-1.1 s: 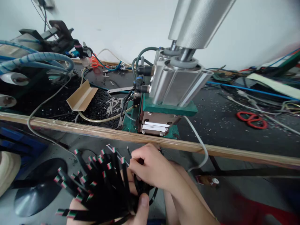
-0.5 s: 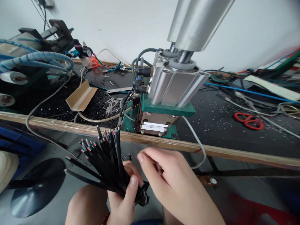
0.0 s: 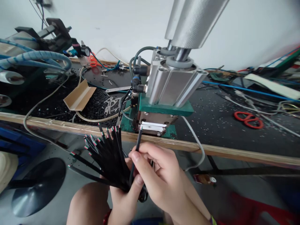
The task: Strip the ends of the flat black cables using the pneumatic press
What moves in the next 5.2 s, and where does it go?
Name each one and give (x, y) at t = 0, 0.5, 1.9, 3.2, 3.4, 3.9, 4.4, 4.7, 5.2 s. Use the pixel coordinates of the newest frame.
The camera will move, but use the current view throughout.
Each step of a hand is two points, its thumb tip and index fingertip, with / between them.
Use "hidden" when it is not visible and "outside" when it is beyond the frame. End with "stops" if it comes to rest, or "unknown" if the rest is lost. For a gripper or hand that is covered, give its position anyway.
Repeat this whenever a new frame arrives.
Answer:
bundle of flat black cables: (114, 162) (120, 164) (117, 162) (111, 167) (112, 168) (120, 164) (121, 160) (120, 160) (119, 167)
right hand: (132, 150)/(138, 169) (143, 136)/(145, 159) (143, 135)/(140, 154) (121, 154)/(128, 167) (128, 149)/(137, 166) (145, 133)/(147, 158) (145, 130)/(147, 153) (144, 130)/(147, 153) (141, 140)/(142, 164)

